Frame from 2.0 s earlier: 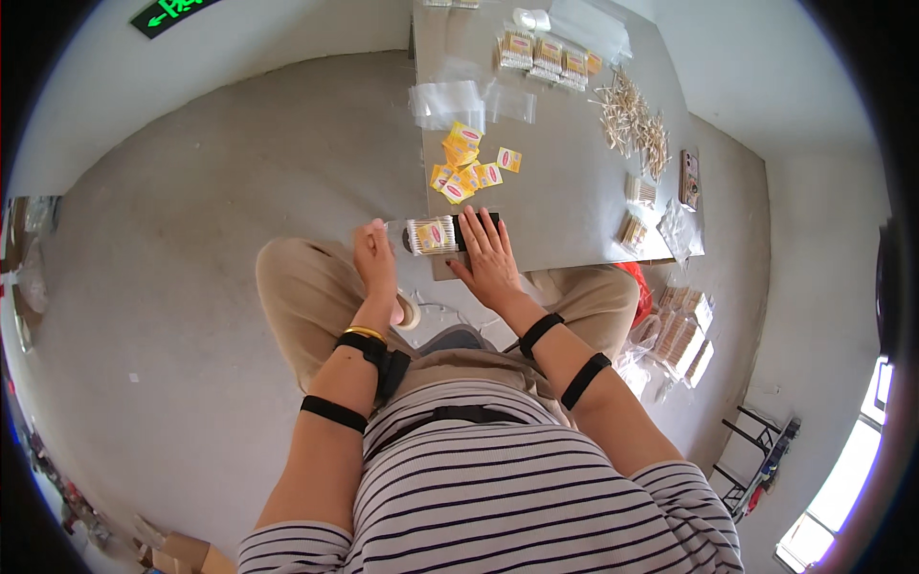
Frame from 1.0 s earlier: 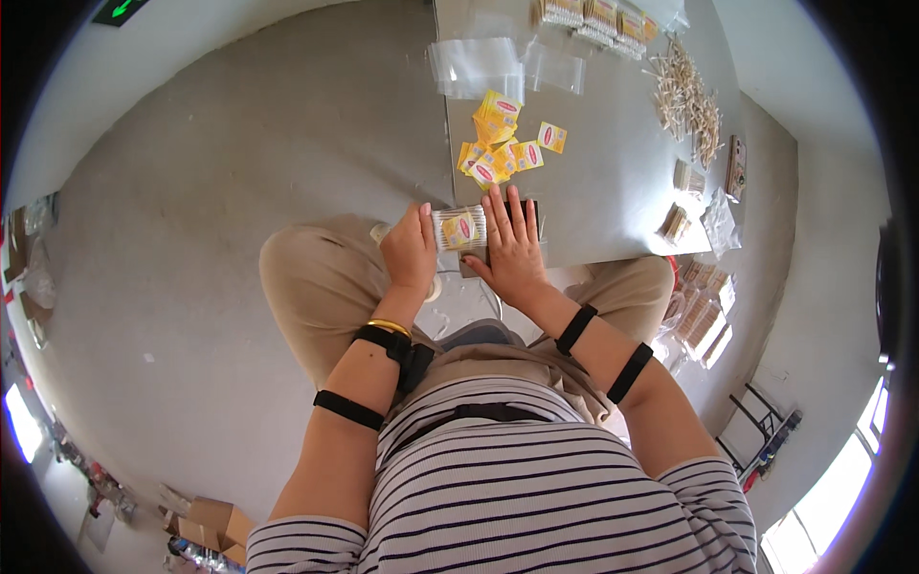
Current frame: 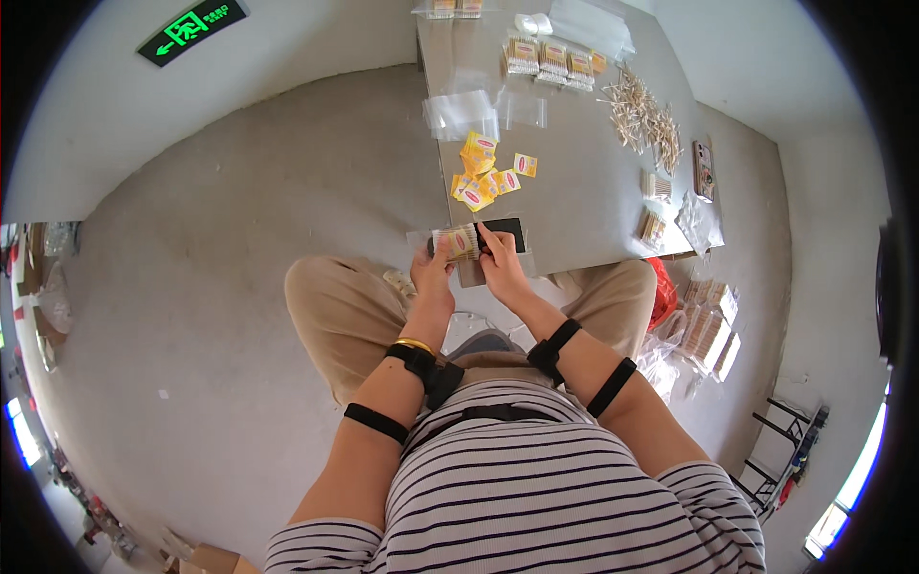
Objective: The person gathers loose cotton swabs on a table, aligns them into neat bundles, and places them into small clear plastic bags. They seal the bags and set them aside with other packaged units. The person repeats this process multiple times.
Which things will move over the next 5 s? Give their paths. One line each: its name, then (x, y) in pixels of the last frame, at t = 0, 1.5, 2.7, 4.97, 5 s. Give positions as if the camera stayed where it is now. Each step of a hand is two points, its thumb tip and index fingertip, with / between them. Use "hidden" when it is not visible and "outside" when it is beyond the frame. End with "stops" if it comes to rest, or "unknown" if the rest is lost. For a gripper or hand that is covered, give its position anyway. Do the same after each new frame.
labeled pack of cotton swabs: (454, 243) (433, 247) (392, 223) (547, 239) (544, 239)
left hand: (442, 234)/(437, 232) (441, 237)/(432, 236) (401, 218)/(397, 205) (544, 237)/(534, 241) (541, 234)/(531, 238)
right hand: (483, 254)/(478, 223) (484, 260)/(472, 235) (439, 229)/(448, 226) (570, 235)/(570, 232) (569, 233)/(568, 231)

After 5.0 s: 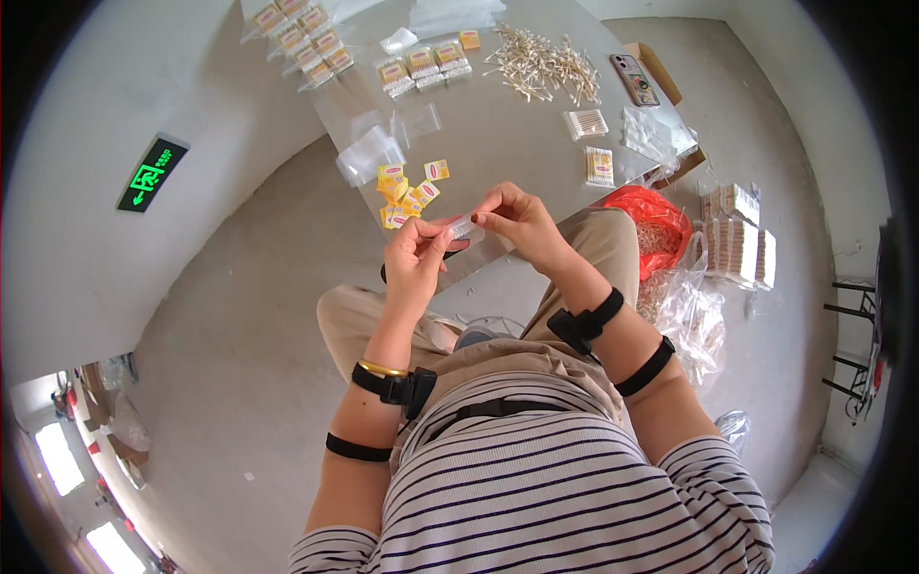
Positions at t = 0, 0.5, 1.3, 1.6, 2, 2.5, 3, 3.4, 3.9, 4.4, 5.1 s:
labeled pack of cotton swabs: (454, 232) (453, 248) (456, 252) (456, 247) (457, 245) (459, 250) (457, 249) (459, 247) (454, 231) (450, 276) (486, 353)
left hand: (447, 230)/(442, 237) (455, 242)/(440, 251) (450, 242)/(436, 251) (453, 244)/(449, 243) (453, 240)/(450, 242) (453, 247)/(439, 251) (459, 242)/(448, 234) (454, 238)/(452, 242) (410, 230)/(454, 253) (473, 288)/(467, 261) (511, 366)/(508, 346)
right hand: (476, 216)/(477, 214) (465, 243)/(478, 239) (467, 243)/(479, 242) (469, 236)/(477, 235) (470, 236)/(474, 234) (471, 243)/(482, 241) (469, 243)/(480, 241) (469, 237)/(478, 237) (470, 245)/(479, 240) (490, 293)/(485, 262) (487, 340)/(466, 325)

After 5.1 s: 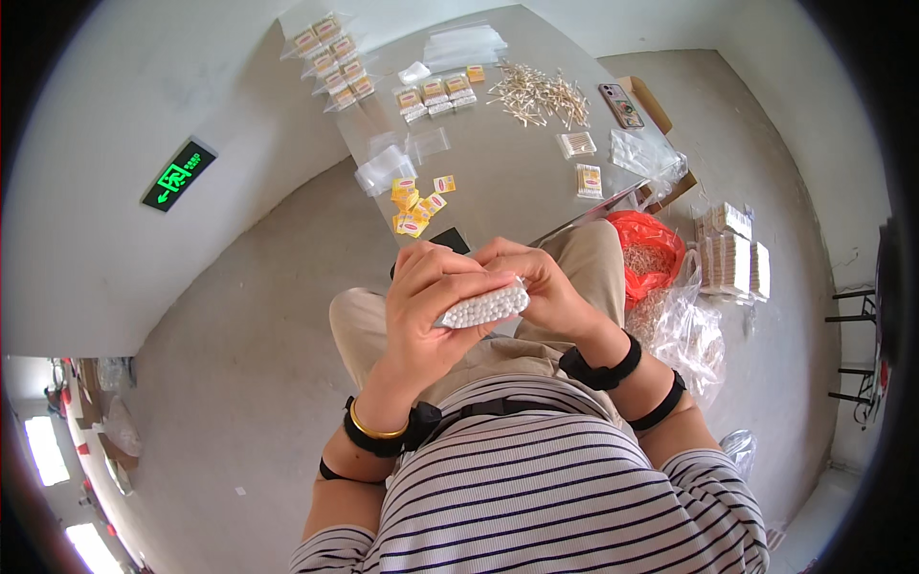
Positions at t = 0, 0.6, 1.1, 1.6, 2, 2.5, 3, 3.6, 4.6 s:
labeled pack of cotton swabs: (482, 304) (488, 314) (491, 303) (496, 290) (488, 301) (492, 293) (477, 271) (473, 264) (439, 262)
left hand: (505, 312)/(501, 281) (512, 313)/(505, 290) (514, 317)/(502, 288) (504, 312)/(490, 299) (498, 319)/(468, 276) (486, 313)/(485, 313) (470, 288)/(460, 292) (468, 276)/(456, 275) (405, 248)/(380, 220)
right hand: (485, 302)/(466, 285) (483, 305)/(470, 296) (480, 300)/(467, 292) (477, 296)/(467, 290) (475, 297)/(461, 292) (469, 296)/(454, 291) (465, 280)/(455, 272) (462, 277)/(451, 268) (480, 273)/(474, 276)

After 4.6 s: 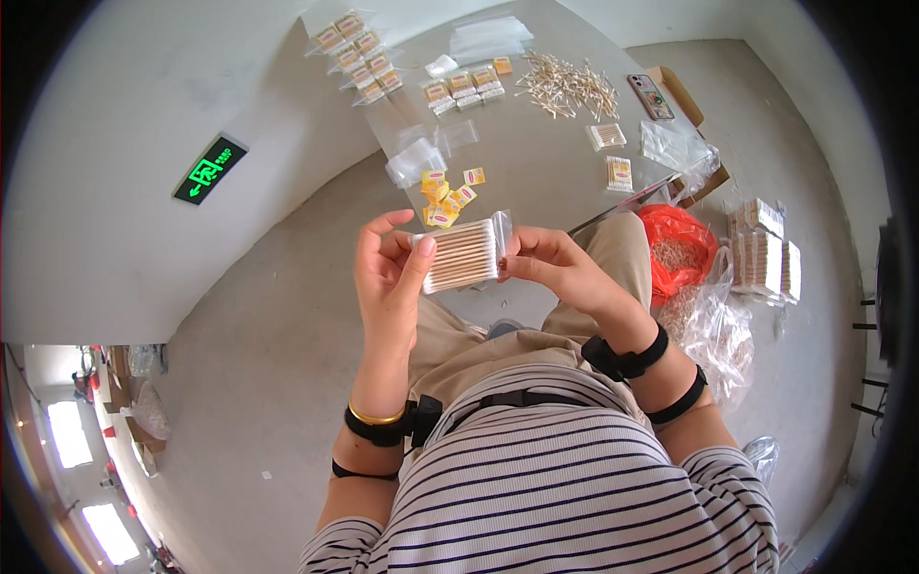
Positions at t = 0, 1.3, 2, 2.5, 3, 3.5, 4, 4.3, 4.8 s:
labeled pack of cotton swabs: (462, 254) (489, 292) (492, 219) (426, 110) (435, 86) stops
small clear zip bag: (606, 136) (606, 136) (606, 136) (606, 136) (606, 136) (556, 150) (499, 228) (501, 241) (499, 234)
bundle of cotton swabs: (606, 136) (606, 136) (606, 136) (606, 136) (606, 136) (556, 150) (499, 228) (498, 242) (499, 234)
left hand: (430, 240)/(406, 212) (477, 312)/(430, 256) (466, 248)/(484, 251) (425, 116)/(421, 121) (409, 103)/(397, 111) (492, 226)/(486, 220) (504, 255)/(496, 206) (502, 254)/(482, 204) (496, 235)/(491, 248)
right hand: (505, 265)/(499, 269) (517, 274)/(503, 272) (491, 231)/(483, 223) (525, 177)/(523, 181) (521, 189)/(524, 182) (556, 173)/(557, 142) (515, 232)/(512, 226) (520, 235)/(518, 237) (508, 246)/(512, 246)

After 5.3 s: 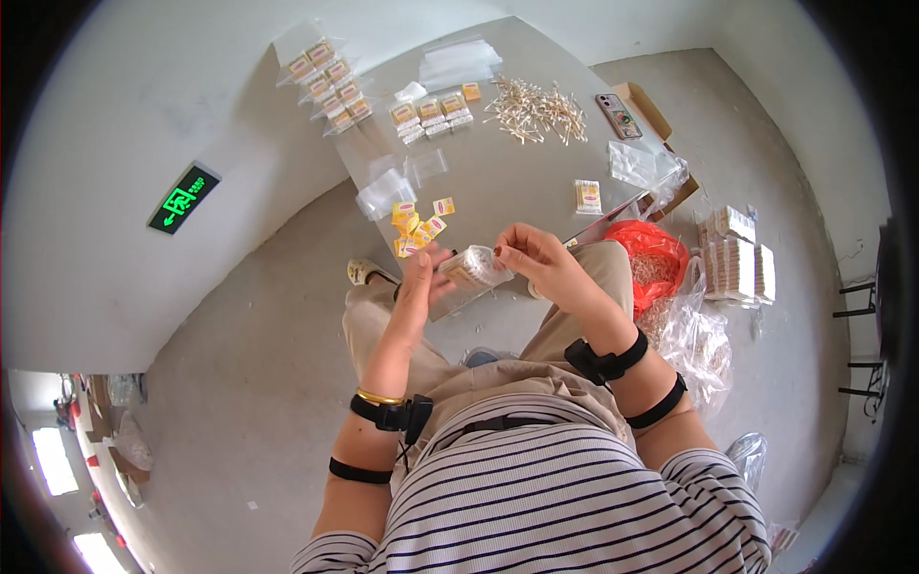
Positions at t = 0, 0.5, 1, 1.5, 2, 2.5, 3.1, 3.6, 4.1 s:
small clear zip bag: (475, 268) (468, 260) (465, 239) (473, 232) (463, 222) (444, 229) (441, 218) (418, 208) (435, 258)
bundle of cotton swabs: (471, 268) (468, 261) (467, 242) (478, 236) (477, 228) (494, 210) (509, 204) (515, 191) (515, 191)
yellow paper label: hidden (465, 263) (467, 240) (480, 233) (476, 225) (493, 204) (495, 165) stops
left hand: (420, 250)/(438, 249) (441, 246)/(447, 269) (430, 226)/(448, 249) (450, 213)/(442, 228) (436, 203)/(431, 217) (414, 217)/(411, 227) (402, 211)/(405, 226) (367, 205)/(365, 220) (391, 249)/(382, 261)
right hand: (497, 252)/(495, 257) (485, 233)/(487, 229) (484, 216)/(480, 225) (495, 209)/(481, 222) (495, 201)/(484, 219) (506, 185)/(509, 195) (512, 183)/(520, 184) (490, 208)/(481, 204) (438, 286)/(407, 263)

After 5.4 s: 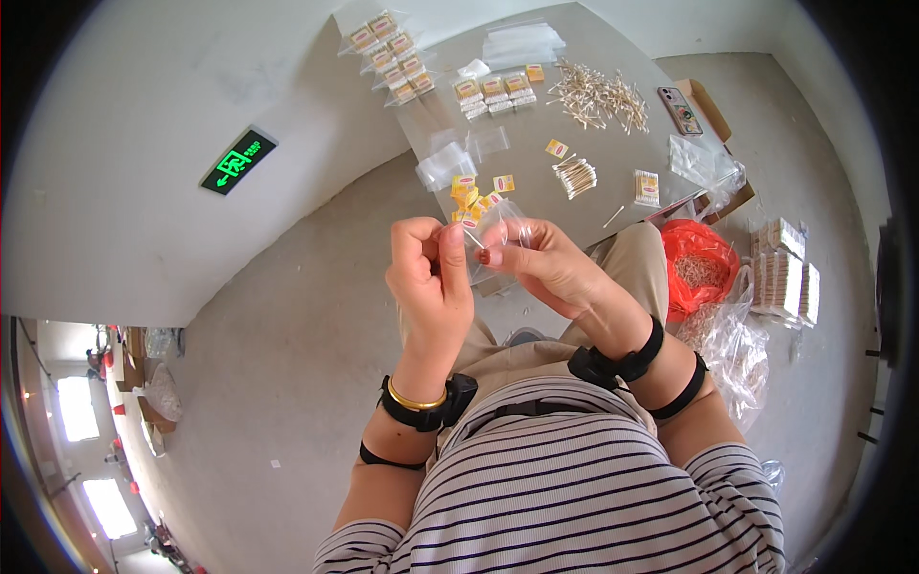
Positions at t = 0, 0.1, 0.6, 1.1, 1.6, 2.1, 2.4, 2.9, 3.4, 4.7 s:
small clear zip bag: (497, 237) (497, 237) (421, 248) (326, 277) (427, 253) (425, 258) (440, 255) (469, 270) (447, 287) (466, 264)
left hand: (456, 225)/(441, 236) (456, 225)/(441, 236) (397, 237)/(390, 248) (321, 254)/(319, 266) (383, 228)/(380, 249) (381, 240)/(379, 262) (394, 257)/(378, 266) (487, 291)/(461, 239) (458, 301)/(444, 270) (528, 274)/(526, 250)
right hand: (488, 254)/(478, 248) (497, 237)/(484, 241) (563, 192)/(554, 195) (511, 227)/(501, 217) (465, 254)/(460, 250) (462, 251)/(459, 257) (474, 244)/(473, 249) (481, 263)/(478, 264) (510, 261)/(502, 263) (624, 225)/(618, 216)

